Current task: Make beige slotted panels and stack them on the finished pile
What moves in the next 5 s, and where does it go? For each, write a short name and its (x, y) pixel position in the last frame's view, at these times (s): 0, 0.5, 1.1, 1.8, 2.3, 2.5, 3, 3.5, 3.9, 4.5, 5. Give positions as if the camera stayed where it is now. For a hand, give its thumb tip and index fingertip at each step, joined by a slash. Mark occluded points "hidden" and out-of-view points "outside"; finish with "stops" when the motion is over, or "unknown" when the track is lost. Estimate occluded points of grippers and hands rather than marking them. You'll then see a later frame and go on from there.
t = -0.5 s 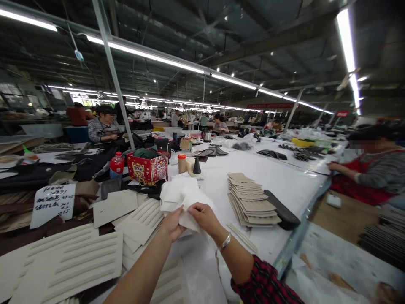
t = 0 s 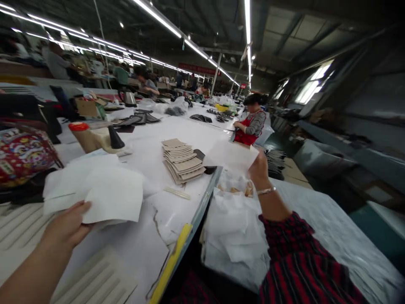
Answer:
beige panel: hidden hidden (129, 154) outside outside outside outside outside outside outside outside
white sheet: (114, 195) (120, 198) (108, 188) (95, 189) stops

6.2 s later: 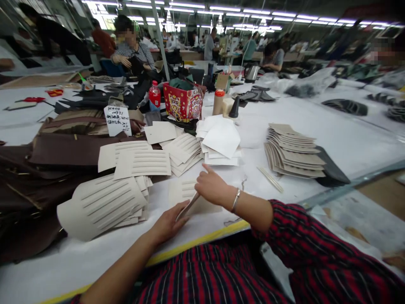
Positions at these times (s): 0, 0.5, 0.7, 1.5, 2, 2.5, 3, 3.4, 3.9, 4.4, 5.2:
beige panel: (189, 205) (184, 165) (197, 176) (195, 193) (196, 193) (194, 194) (194, 195) (195, 195) (195, 196) (194, 195) (192, 198)
left hand: (187, 220)/(190, 204) (183, 200)/(185, 189) (183, 194)/(185, 188) (184, 202)/(179, 195) (185, 202)/(180, 197) (173, 210)/(173, 202) (173, 211)/(173, 201) (190, 213)/(195, 200) (216, 220)/(221, 214) (219, 206)/(219, 198) (217, 206)/(219, 201)
right hand: (200, 187)/(200, 188) (203, 162)/(200, 167) (216, 172)/(212, 172) (220, 202)/(223, 204) (220, 201)/(223, 205) (218, 202)/(222, 206) (217, 202)/(221, 205) (218, 203)/(222, 207) (218, 191)/(219, 192) (218, 189)/(218, 188) (211, 175)/(213, 170)

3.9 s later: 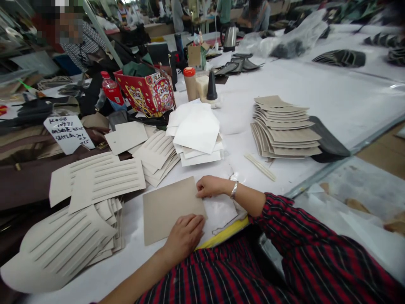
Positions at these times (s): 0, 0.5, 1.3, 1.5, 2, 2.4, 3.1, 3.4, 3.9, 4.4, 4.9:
left hand: (200, 233)/(206, 223) (203, 214)/(203, 204) (201, 215)/(203, 207) (175, 219)/(183, 207) (170, 251)/(179, 233) (148, 252)/(156, 242) (178, 230)/(174, 216) (178, 230)/(166, 219) (164, 211)/(159, 209) (163, 206)/(164, 200) (163, 210)/(160, 199)
right hand: (198, 198)/(201, 198) (200, 194)/(200, 192) (190, 178)/(193, 171) (197, 189)/(194, 184) (193, 240)/(181, 233) (199, 228)/(189, 225) (181, 226)/(177, 213) (179, 222)/(183, 214) (181, 206)/(183, 203) (180, 199)/(179, 196) (193, 197)/(189, 193)

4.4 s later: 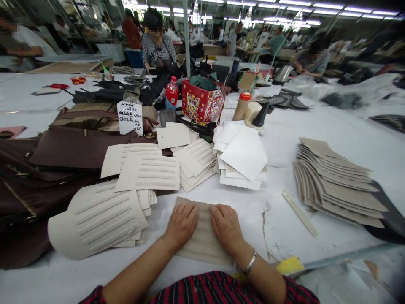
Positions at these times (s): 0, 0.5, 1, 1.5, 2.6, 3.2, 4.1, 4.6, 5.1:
beige panel: (204, 231) (203, 231) (204, 233) (194, 238) hidden (205, 231) (204, 231) (199, 232) (200, 231)
ivory creasing stick: (300, 214) (300, 214) (300, 214) (300, 214) (294, 205) (253, 204) (259, 246) (203, 195) (271, 244)
left hand: (195, 216)/(196, 210) (192, 219)/(191, 207) (195, 220)/(193, 205) (179, 267)/(182, 247) unknown
right hand: (214, 216)/(212, 212) (226, 219)/(221, 213) (222, 247)/(218, 233) (203, 251)/(208, 227) (301, 230)/(293, 223) (260, 206)/(253, 212) (248, 254)/(247, 262) (193, 208)/(195, 211) (259, 247)/(254, 243)

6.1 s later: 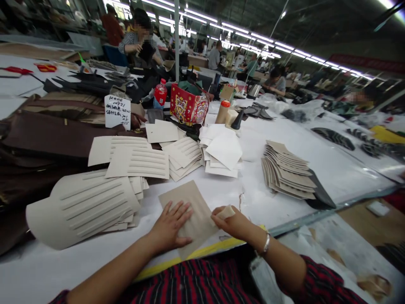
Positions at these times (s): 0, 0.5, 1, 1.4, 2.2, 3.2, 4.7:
ivory creasing stick: (225, 213) (213, 214) (204, 203) (201, 206) (201, 219) (197, 221) (244, 217)
right hand: (211, 212)/(209, 216) (203, 211)/(202, 215) (194, 205)/(194, 209) (192, 209)/(193, 211) (187, 217)/(189, 220) (182, 224)/(183, 230) (225, 220)/(223, 216)

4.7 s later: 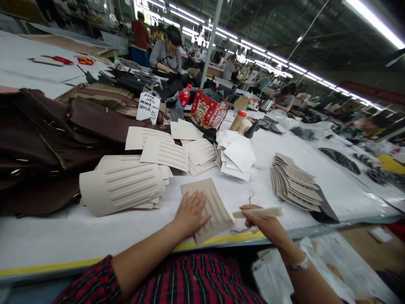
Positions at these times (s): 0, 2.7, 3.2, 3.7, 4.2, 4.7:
beige panel: (208, 209) (302, 159) hidden hidden hidden hidden
cream ribbed panel: (165, 153) (165, 153) (165, 153) (165, 153) (169, 147) (203, 199)
white sheet: (240, 154) (240, 154) (240, 154) (241, 151) (246, 146) (238, 192)
ivory creasing stick: (258, 213) (242, 193) (242, 193) (242, 193) (242, 193) hidden
right hand: (242, 212)/(238, 210) (319, 163)/(311, 162) (277, 161)/(277, 160) (242, 166)/(240, 162) (258, 161)/(257, 163) (232, 210)/(226, 203)

